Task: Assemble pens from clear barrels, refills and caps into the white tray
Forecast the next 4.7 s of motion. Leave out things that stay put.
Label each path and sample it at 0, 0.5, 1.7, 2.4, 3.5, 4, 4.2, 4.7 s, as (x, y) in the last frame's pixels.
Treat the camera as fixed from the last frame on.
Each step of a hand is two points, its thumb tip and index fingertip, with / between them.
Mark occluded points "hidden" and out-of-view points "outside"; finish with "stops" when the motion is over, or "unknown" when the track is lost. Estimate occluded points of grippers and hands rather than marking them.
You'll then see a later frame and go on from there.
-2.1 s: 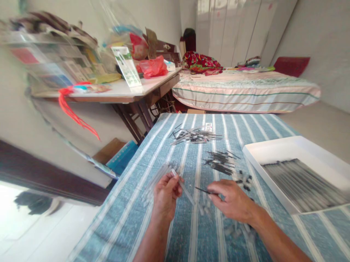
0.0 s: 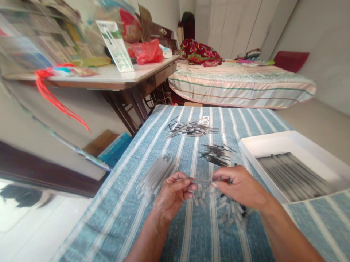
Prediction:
clear pen barrel: (194, 182) (204, 192) (203, 186) (205, 188) (204, 187) (206, 190) stops
left hand: (192, 181)/(186, 182) (208, 201)/(204, 195) (206, 195)/(206, 193) (208, 197)/(206, 194) (207, 197)/(206, 194) (210, 200)/(208, 199) (210, 201)/(209, 201) (208, 201)/(210, 204)
right hand: (214, 184)/(216, 189) (211, 171)/(224, 182) (230, 188)/(226, 192) (221, 183)/(221, 188) (218, 180)/(216, 176) (219, 183)/(217, 179) (218, 184)/(217, 181) (217, 186)/(220, 188)

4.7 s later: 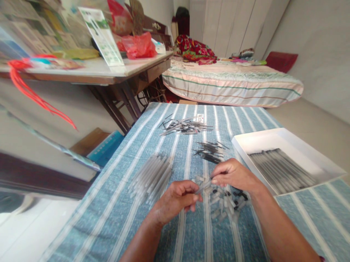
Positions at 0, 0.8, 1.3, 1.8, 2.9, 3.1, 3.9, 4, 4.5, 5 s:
clear pen barrel: (200, 189) (199, 187) (200, 186) (200, 186) (197, 185) (197, 184) (184, 176) (183, 176) (176, 171) (172, 171)
small black pen plug: (212, 179) hidden hidden hidden hidden hidden (181, 159) (177, 159) (162, 165) (156, 165)
left hand: (201, 198)/(202, 200) (200, 197)/(199, 195) (200, 196)/(198, 195) (202, 195)/(199, 195) (196, 189)/(197, 191) (197, 189)/(198, 191) (191, 179)/(189, 183) (190, 178)/(189, 182) (185, 174)/(182, 173) (180, 173)/(178, 172)
right hand: (210, 182)/(213, 184) (206, 174)/(219, 185) (206, 177)/(214, 183) (207, 174)/(216, 181) (206, 174)/(217, 181) (205, 173)/(216, 182) (218, 164)/(216, 166) (218, 168)/(217, 171) (211, 177)/(211, 178) (206, 177)/(206, 178)

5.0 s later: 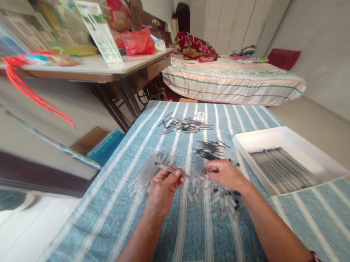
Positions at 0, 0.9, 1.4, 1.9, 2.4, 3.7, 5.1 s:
clear pen barrel: (172, 170) (174, 171) (175, 172) (175, 173) (176, 175) (259, 149) hidden
small black pen plug: (156, 164) (157, 165) (157, 166) (156, 169) (155, 171) hidden hidden
translucent pen cap: (207, 173) (201, 180) (200, 181) (198, 178) (195, 177) hidden hidden
left hand: (181, 172)/(178, 172) (182, 173)/(179, 171) (182, 173)/(179, 172) (183, 174)/(180, 173) (182, 173)/(179, 176) (196, 176)/(194, 175) (192, 178)/(191, 179)
right hand: (207, 176)/(206, 177) (206, 186)/(206, 187) (205, 185)/(204, 185) (201, 183)/(200, 182) (198, 179)/(199, 184) (274, 161)/(273, 167) (236, 171)/(235, 175)

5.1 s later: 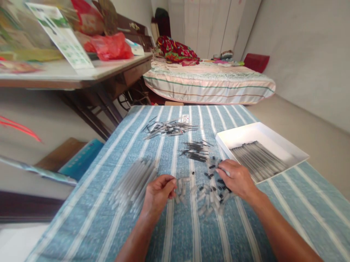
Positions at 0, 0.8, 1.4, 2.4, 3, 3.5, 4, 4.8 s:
clear pen barrel: hidden hidden hidden (154, 176) (171, 184) (172, 185) (180, 185) (173, 184)
black pen refill: hidden hidden hidden hidden (194, 167) (191, 172) (185, 179) hidden
left hand: (177, 181)/(176, 183) (154, 183)/(155, 183) (152, 186)/(153, 188) (163, 187)/(166, 190) (173, 186)/(175, 189) (174, 186)/(176, 189) (181, 192)/(185, 191) (175, 183)/(176, 182)
right hand: (218, 169)/(218, 173) (195, 177)/(193, 177) (195, 173)/(195, 174) (205, 166)/(203, 167) (202, 166)/(199, 169) (200, 167)/(198, 170) (190, 176)/(188, 179) (195, 175)/(194, 179)

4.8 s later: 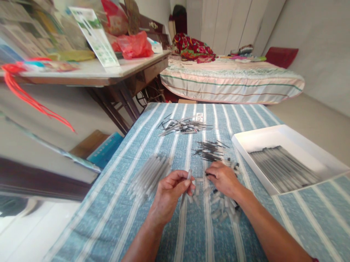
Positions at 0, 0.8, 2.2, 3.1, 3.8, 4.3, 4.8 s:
clear pen barrel: (188, 181) (197, 187) stops
small black pen plug: (206, 175) (204, 177) (204, 182) hidden hidden hidden hidden
left hand: (190, 181)/(191, 180) (200, 191)/(200, 190) (201, 194)/(201, 194) (201, 196)/(200, 194) (200, 195)/(199, 193) (203, 197)/(198, 195) (200, 195)/(201, 202)
right hand: (209, 175)/(208, 179) (207, 181)/(204, 179) (204, 189)/(204, 188) (202, 182)/(215, 193) (202, 181)/(213, 192) (202, 185)/(212, 193) (200, 181)/(215, 193)

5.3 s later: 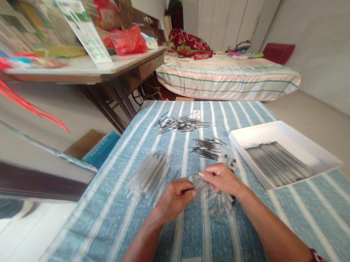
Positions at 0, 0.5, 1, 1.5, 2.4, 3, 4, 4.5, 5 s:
clear pen barrel: (196, 186) (193, 186) (185, 180) (180, 177) (172, 172) (173, 174) (174, 171) (252, 144) (284, 149)
small black pen plug: hidden (200, 174) (183, 162) (169, 160) (152, 162) (152, 170) (157, 167) (236, 132) hidden
translucent pen cap: hidden hidden hidden (199, 187) (194, 184) (193, 177) (193, 174) hidden hidden
left hand: (197, 193)/(197, 201) (197, 192)/(194, 196) (190, 180)/(186, 185) (183, 174)/(181, 177) (171, 169)/(168, 170) (173, 171)/(172, 172) (180, 170)/(178, 170) (185, 171)/(182, 168) (188, 173)/(186, 171)
right hand: (199, 175)/(212, 187) (209, 170)/(218, 177) (213, 186)/(214, 187) (205, 195)/(204, 195) (199, 190)/(198, 188) (196, 181)/(196, 182) (194, 178)/(196, 182) (267, 152)/(262, 155) (297, 158)/(294, 163)

